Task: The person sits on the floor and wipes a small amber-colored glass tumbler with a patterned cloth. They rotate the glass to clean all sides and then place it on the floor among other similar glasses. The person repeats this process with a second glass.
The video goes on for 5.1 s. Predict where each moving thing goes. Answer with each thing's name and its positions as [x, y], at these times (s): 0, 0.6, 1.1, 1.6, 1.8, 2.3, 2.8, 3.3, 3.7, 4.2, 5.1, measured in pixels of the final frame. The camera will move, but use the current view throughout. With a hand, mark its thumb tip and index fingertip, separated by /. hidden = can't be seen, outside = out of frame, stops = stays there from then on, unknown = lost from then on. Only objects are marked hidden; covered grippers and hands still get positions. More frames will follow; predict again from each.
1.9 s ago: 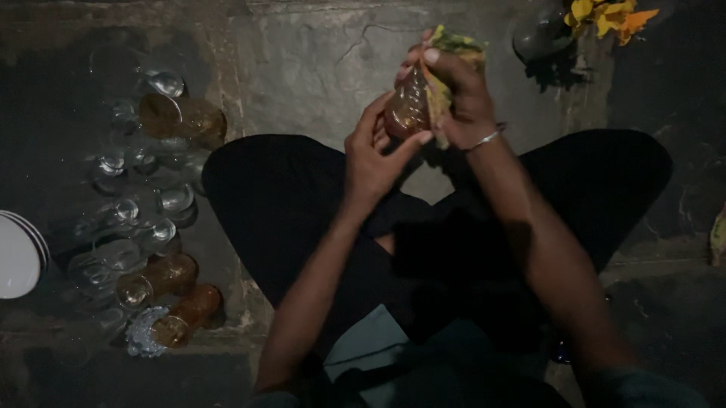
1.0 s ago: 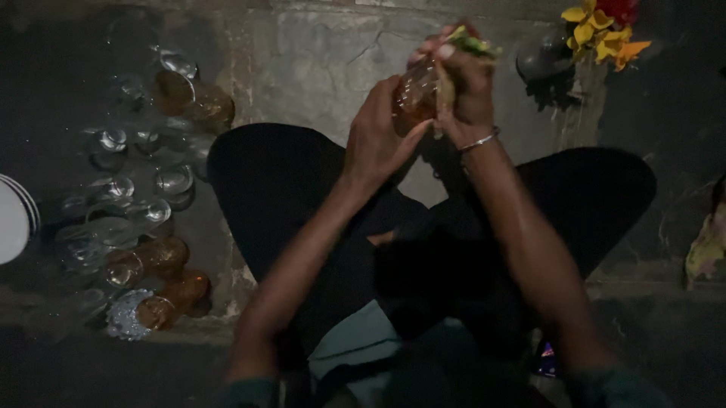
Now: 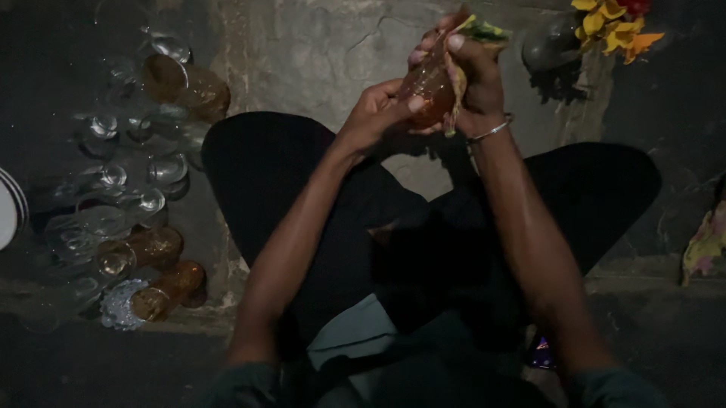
amber glass tumbler: [429, 88] [422, 80] [414, 70] [400, 17] [352, 10] [396, 23] [382, 22] [355, 23] [341, 20] [362, 29] [412, 82]
yellow and pink patterned cloth: [467, 43] [467, 42] [469, 37] [428, 43] [386, 57] [412, 69] [399, 86] [434, 79] [425, 68] [400, 66] [407, 149]
left hand: [421, 106]/[429, 86] [410, 86]/[417, 73] [427, 103]/[389, 52] [386, 69]/[384, 50] [355, 50]/[364, 43] [389, 82]/[384, 47] [382, 68]/[370, 32] [384, 61]/[358, 24] [351, 51]/[362, 25] [377, 62]/[370, 34] [410, 125]/[413, 66]
right hand: [456, 40]/[443, 25] [441, 41]/[442, 22] [447, 43]/[439, 19] [395, 47]/[419, 7] [350, 110]/[377, 40] [403, 68]/[433, 3] [415, 73]/[415, 21] [403, 75]/[400, 21] [376, 93]/[378, 28] [397, 60]/[398, 9] [443, 27]/[400, 54]

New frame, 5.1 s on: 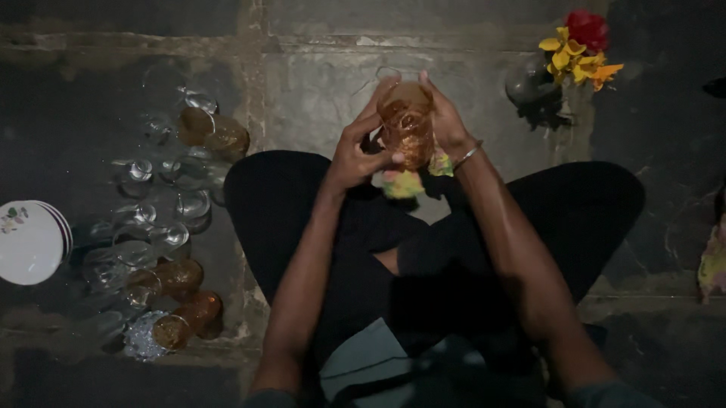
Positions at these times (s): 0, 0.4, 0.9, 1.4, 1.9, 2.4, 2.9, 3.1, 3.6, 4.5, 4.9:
amber glass tumbler: [406, 122] [413, 110] [427, 109] [378, 91] [370, 105] [370, 123] [370, 129] [369, 131] [367, 137] [388, 130] [383, 123]
yellow and pink patterned cloth: [406, 181] [415, 156] [426, 144] [440, 80] [419, 109] [398, 151] [410, 151] [403, 157] [395, 177] [400, 174] [397, 167]
left hand: [406, 158]/[406, 109] [396, 131]/[395, 88] [397, 130]/[396, 84] [384, 120]/[362, 79] [339, 100]/[354, 88] [331, 94]/[355, 92] [329, 96]/[349, 90] [330, 96]/[353, 92] [335, 97]/[363, 101] [363, 105]/[366, 88] [362, 102]/[370, 99]
right hand: [431, 77]/[395, 101] [423, 87]/[403, 96] [438, 84]/[416, 91] [474, 62]/[453, 34] [417, 135]/[407, 94] [415, 167]/[390, 119] [431, 173]/[392, 128] [425, 176]/[376, 142] [429, 198]/[383, 160] [393, 193]/[386, 138] [402, 173]/[380, 123]

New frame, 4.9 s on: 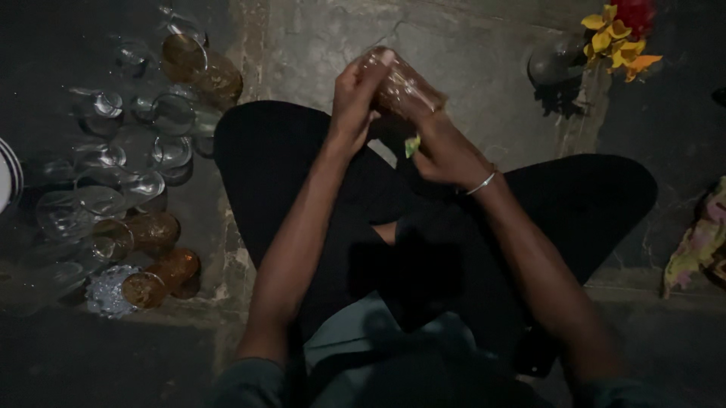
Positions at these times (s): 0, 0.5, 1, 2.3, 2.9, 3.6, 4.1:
amber glass tumbler: [405, 88] [389, 78] [380, 78] [411, 105] [402, 90] [414, 78] [401, 87]
yellow and pink patterned cloth: [413, 141] [400, 114] [401, 104] [429, 158] [415, 114] [427, 124] [412, 107]
left hand: [386, 60]/[391, 59] [354, 52]/[369, 48] [345, 50]/[363, 48] [395, 90]/[393, 47] [356, 66]/[387, 42] [343, 60]/[377, 46] [355, 59]/[387, 40]
right hand: [416, 148]/[403, 88] [428, 158]/[407, 98] [423, 135]/[406, 101] [429, 167]/[408, 105] [399, 165]/[390, 98] [414, 161]/[408, 109] [406, 160]/[390, 104]

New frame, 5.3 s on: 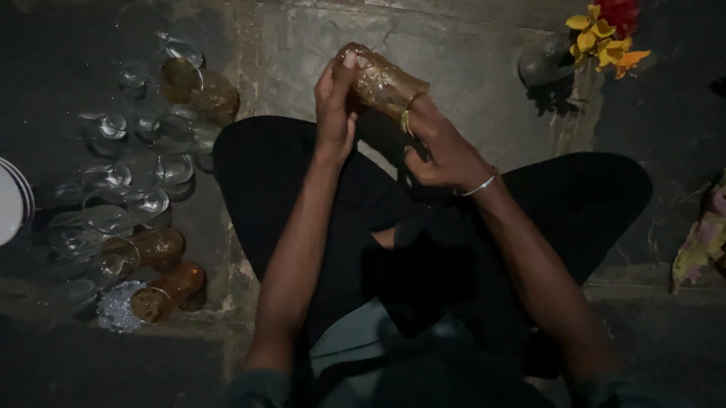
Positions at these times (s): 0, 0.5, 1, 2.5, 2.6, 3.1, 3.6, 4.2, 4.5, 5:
amber glass tumbler: [386, 83] [381, 77] [390, 84] [391, 97] [400, 81] [382, 92] [394, 81] [384, 80] stops
yellow and pink patterned cloth: [405, 113] [410, 107] [408, 113] [401, 121] [411, 107] [388, 126] [439, 94] [436, 94] [466, 73] [435, 73]
left hand: [350, 61]/[363, 52] [340, 60]/[357, 47] [354, 68]/[368, 54] [366, 67]/[372, 57] [377, 74]/[369, 49] [367, 59]/[359, 59] [363, 62]/[371, 68] [367, 68]/[356, 57] [357, 60]/[350, 55] [349, 57]/[350, 61]
right hand: [413, 152]/[389, 107] [410, 157]/[402, 95] [403, 159]/[385, 109] [389, 158]/[383, 107] [388, 160]/[387, 104] [391, 127]/[379, 104] [456, 104]/[425, 89] [445, 120]/[427, 90] [507, 59]/[496, 73] [457, 90]/[436, 92]

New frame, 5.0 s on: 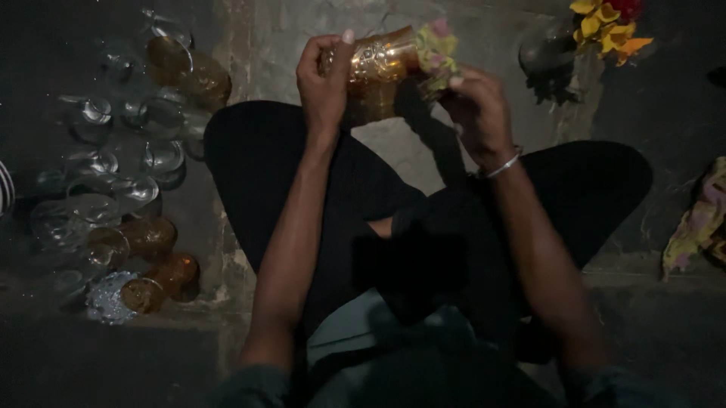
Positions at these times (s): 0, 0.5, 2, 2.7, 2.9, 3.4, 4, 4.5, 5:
amber glass tumbler: [379, 60] [379, 69] [392, 102] [372, 49] [369, 66] [410, 57] [386, 18] [414, 42] [433, 76]
yellow and pink patterned cloth: [437, 57] [429, 95] [438, 98] [437, 63] [433, 49] [444, 81] [419, 38] [432, 81] [434, 122]
left hand: [347, 39]/[347, 44] [344, 40]/[354, 47] [373, 52]/[388, 73] [341, 40]/[359, 42] [373, 54]/[360, 53] [402, 84]/[367, 33] [372, 65]/[381, 46] [408, 90]/[392, 39] [421, 133]/[418, 59]
right hand: [459, 75]/[437, 77] [442, 107]/[423, 96] [404, 150]/[383, 112] [405, 133]/[416, 72] [379, 117]/[401, 62] [480, 26]/[417, 33] [386, 120]/[394, 49] [453, 73]/[429, 26] [487, 37]/[405, 52]

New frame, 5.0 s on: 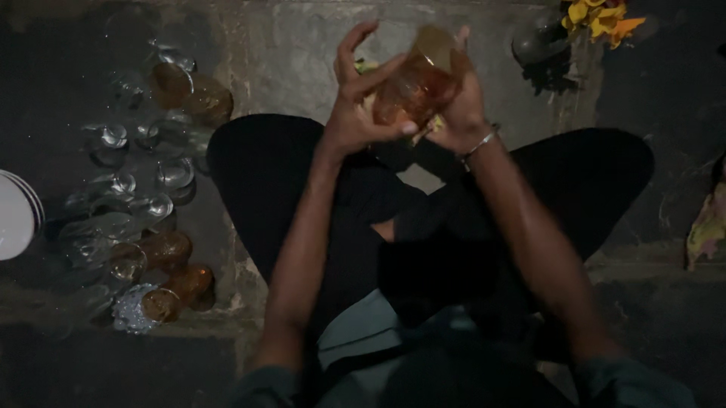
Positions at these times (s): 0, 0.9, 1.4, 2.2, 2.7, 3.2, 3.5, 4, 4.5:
amber glass tumbler: [417, 82] [354, 53] [276, 33] [178, 8] [203, 39] stops
yellow and pink patterned cloth: [429, 125] [402, 99] [380, 103] [372, 107] [373, 102] [400, 100] [397, 93] [401, 111] [391, 118]
left hand: [417, 136]/[409, 65] [389, 83]/[343, 27] outside outside/[173, 8] [234, 1]/[166, 19] [379, 88]/[380, 96] [382, 86]/[383, 81] [394, 102]/[399, 90] [390, 110]/[395, 105]
right hand: [474, 37]/[396, 59] [414, 57]/[388, 65] [383, 93]/[378, 91] [373, 96]/[370, 93] [381, 78]/[370, 82] [425, 58]/[383, 68] [440, 56]/[418, 75] [436, 66]/[440, 96] [395, 127]/[388, 105]

